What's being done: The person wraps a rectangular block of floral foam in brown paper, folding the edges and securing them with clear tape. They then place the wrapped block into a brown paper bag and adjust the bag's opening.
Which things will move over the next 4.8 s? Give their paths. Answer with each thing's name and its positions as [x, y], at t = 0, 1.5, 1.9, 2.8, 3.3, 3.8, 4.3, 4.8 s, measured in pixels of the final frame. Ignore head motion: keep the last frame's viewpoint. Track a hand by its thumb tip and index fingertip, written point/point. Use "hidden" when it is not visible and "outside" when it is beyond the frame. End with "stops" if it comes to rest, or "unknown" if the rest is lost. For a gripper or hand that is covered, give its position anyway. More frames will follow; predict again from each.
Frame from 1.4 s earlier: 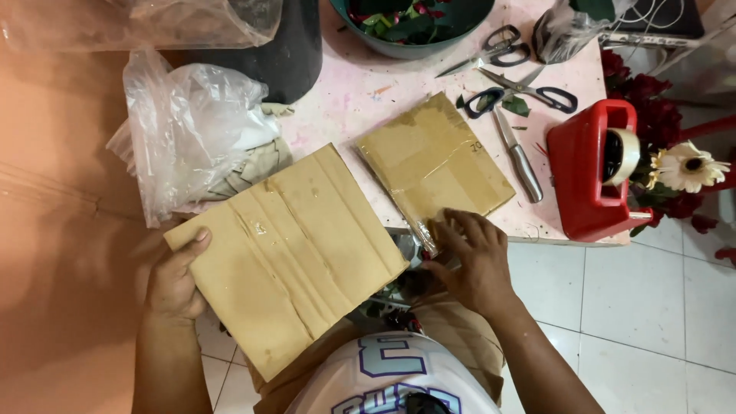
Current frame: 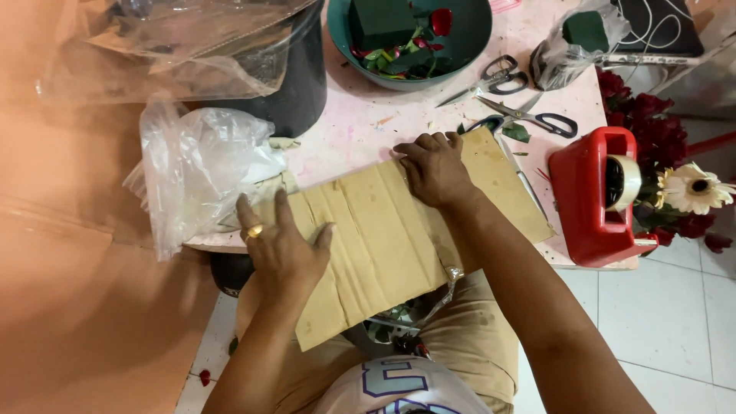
left hand: [333, 228]/[281, 188] [408, 221]/[397, 178] [412, 223]/[396, 178] [430, 235]/[404, 181] [434, 233]/[405, 179] [432, 233]/[402, 178] [428, 238]/[401, 179] [429, 239]/[381, 160]
right hand: [402, 161]/[397, 151] [407, 149]/[407, 148] [416, 149]/[413, 144] [428, 156]/[429, 140] [623, 195]/[610, 214] [674, 283]/[671, 309] [532, 280]/[538, 302] [415, 183]/[422, 195]

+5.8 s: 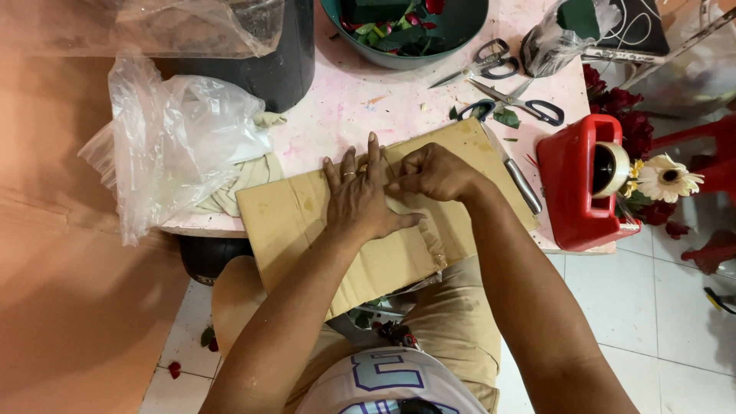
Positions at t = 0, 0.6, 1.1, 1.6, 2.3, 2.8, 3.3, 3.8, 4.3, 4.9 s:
left hand: [421, 222]/[369, 136] [423, 223]/[368, 136] [422, 223]/[371, 135] [421, 224]/[373, 136] [404, 227]/[374, 139] [394, 226]/[375, 139] [426, 227]/[393, 156] [432, 231]/[393, 156] [429, 225]/[392, 159] [407, 199]/[388, 159]
right hand: [402, 185]/[411, 190] [395, 194]/[409, 194] [397, 184]/[431, 172] [417, 176]/[437, 173] [405, 214]/[388, 199] [392, 221]/[383, 197] [637, 186]/[626, 198] [667, 204]/[649, 219] [593, 243]/[581, 250] [421, 240]/[432, 246]

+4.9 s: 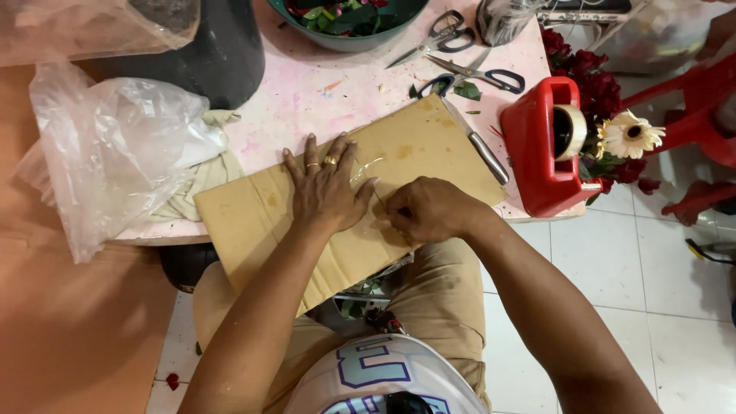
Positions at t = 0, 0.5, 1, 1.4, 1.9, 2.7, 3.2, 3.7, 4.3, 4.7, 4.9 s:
left hand: [372, 182]/[350, 144] [380, 188]/[349, 145] [394, 224]/[352, 139] [395, 224]/[353, 141] [397, 226]/[352, 143] [391, 214]/[352, 146] [387, 245]/[351, 147] stops
right hand: [387, 222]/[400, 227] [394, 212]/[429, 197] [559, 142]/[575, 148] [595, 156]/[587, 171] [560, 222]/[555, 231] [389, 245]/[416, 249] [407, 231]/[437, 223] [518, 157]/[542, 168] [624, 181]/[620, 195] [563, 210]/[554, 221] [536, 216]/[527, 229]

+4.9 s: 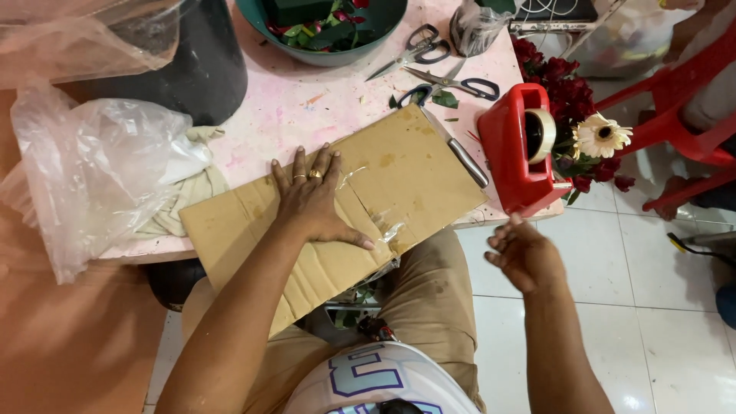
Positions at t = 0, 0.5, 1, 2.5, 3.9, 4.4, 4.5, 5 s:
plastic-wrapped floral foam block: [480, 23] [480, 23] [480, 23] [480, 23] [480, 23] [480, 23] [480, 23] [491, 4]
left hand: [373, 251]/[334, 156] [372, 253]/[334, 156] [372, 250]/[333, 155] [376, 239]/[320, 145] [371, 240]/[324, 165] [302, 221]/[251, 179] [273, 242]/[211, 209] [228, 289]/[222, 260]
right hand: [515, 216]/[507, 229] [358, 208]/[365, 213] [368, 192]/[395, 179] [554, 223]/[544, 230] [354, 144]/[386, 128] [390, 196]/[390, 169] [403, 183]/[404, 145] [533, 4]/[505, 33]

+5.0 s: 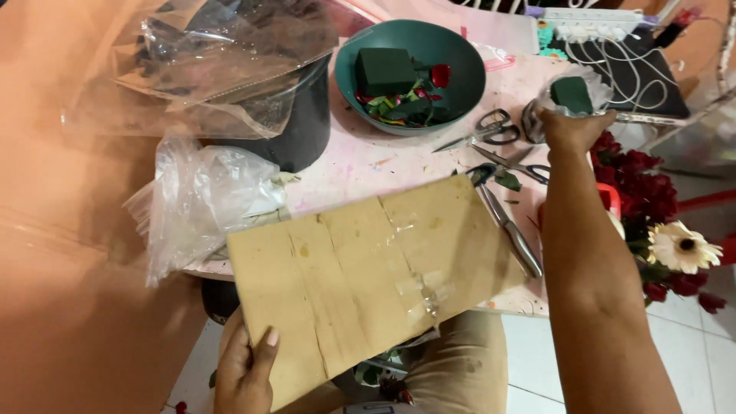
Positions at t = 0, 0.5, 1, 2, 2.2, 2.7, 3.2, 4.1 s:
large creased cardboard sheet: [324, 293] [355, 293] [387, 306] [393, 318] [391, 317] [388, 306] [401, 304] [415, 281]
smaller square cardboard sheet: [454, 247] [449, 204] [455, 205] [452, 197] [450, 198] [448, 197] [451, 196] [454, 195]
plastic-wrapped floral foam block: [566, 103] [562, 82] [451, 124] [330, 308] [312, 305] [315, 301] [327, 291] [366, 277]
left hand: [272, 329]/[273, 298] [315, 345]/[313, 336] [375, 368]/[383, 373] [326, 321]/[336, 320] [327, 314]/[338, 329] [323, 316]/[334, 316] [335, 308]/[343, 331] [355, 267]/[378, 251]
right hand: [610, 109]/[578, 128] [542, 95]/[588, 73] [452, 130]/[459, 93] [308, 292]/[309, 258] [329, 321]/[320, 280] [338, 340]/[339, 304] [336, 334]/[353, 287] [356, 314]/[378, 267]

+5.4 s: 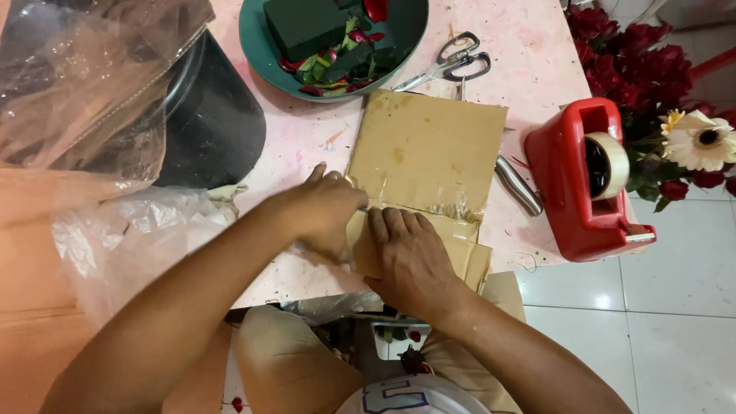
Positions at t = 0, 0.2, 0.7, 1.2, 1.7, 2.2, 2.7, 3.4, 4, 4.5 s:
large creased cardboard sheet: [408, 244] [403, 246] [398, 227] [404, 216] [406, 193] [398, 224] [391, 215] [405, 208] stops
smaller square cardboard sheet: [428, 155] [428, 155] [430, 150] [430, 145] [432, 139] [418, 174] [416, 175] [419, 174] [415, 174] [416, 180]
left hand: [347, 269]/[363, 209] [363, 283]/[364, 203] [354, 262]/[369, 199] [363, 242]/[365, 206] [369, 221]/[380, 169] [357, 263]/[369, 209] [362, 248]/[377, 187] [354, 232]/[369, 167] [358, 201]/[368, 172] [358, 195]/[372, 174]
right hand: [369, 286]/[374, 212] [371, 284]/[374, 212] [369, 253]/[378, 215] [388, 244]/[388, 192] [394, 223]/[398, 176] [378, 259]/[383, 203] [376, 246]/[388, 189] [396, 267]/[391, 177] [394, 246]/[394, 172] [371, 248]/[389, 175]

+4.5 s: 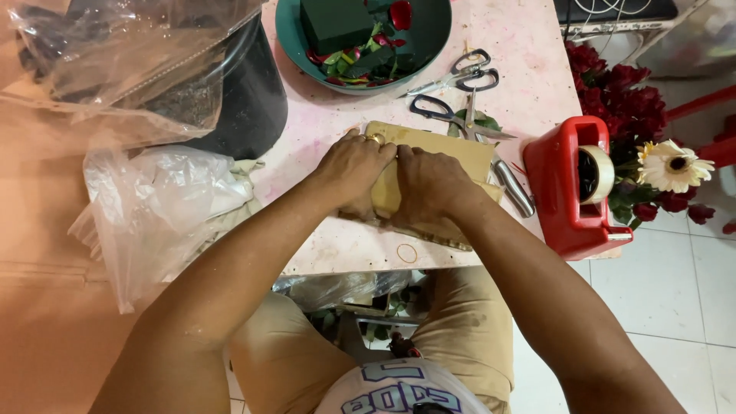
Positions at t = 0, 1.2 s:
large creased cardboard sheet: [414, 193] [425, 141]
left hand: [374, 179]/[390, 161] [390, 211]/[340, 176]
right hand: [382, 229]/[403, 165] [398, 178]/[411, 114]

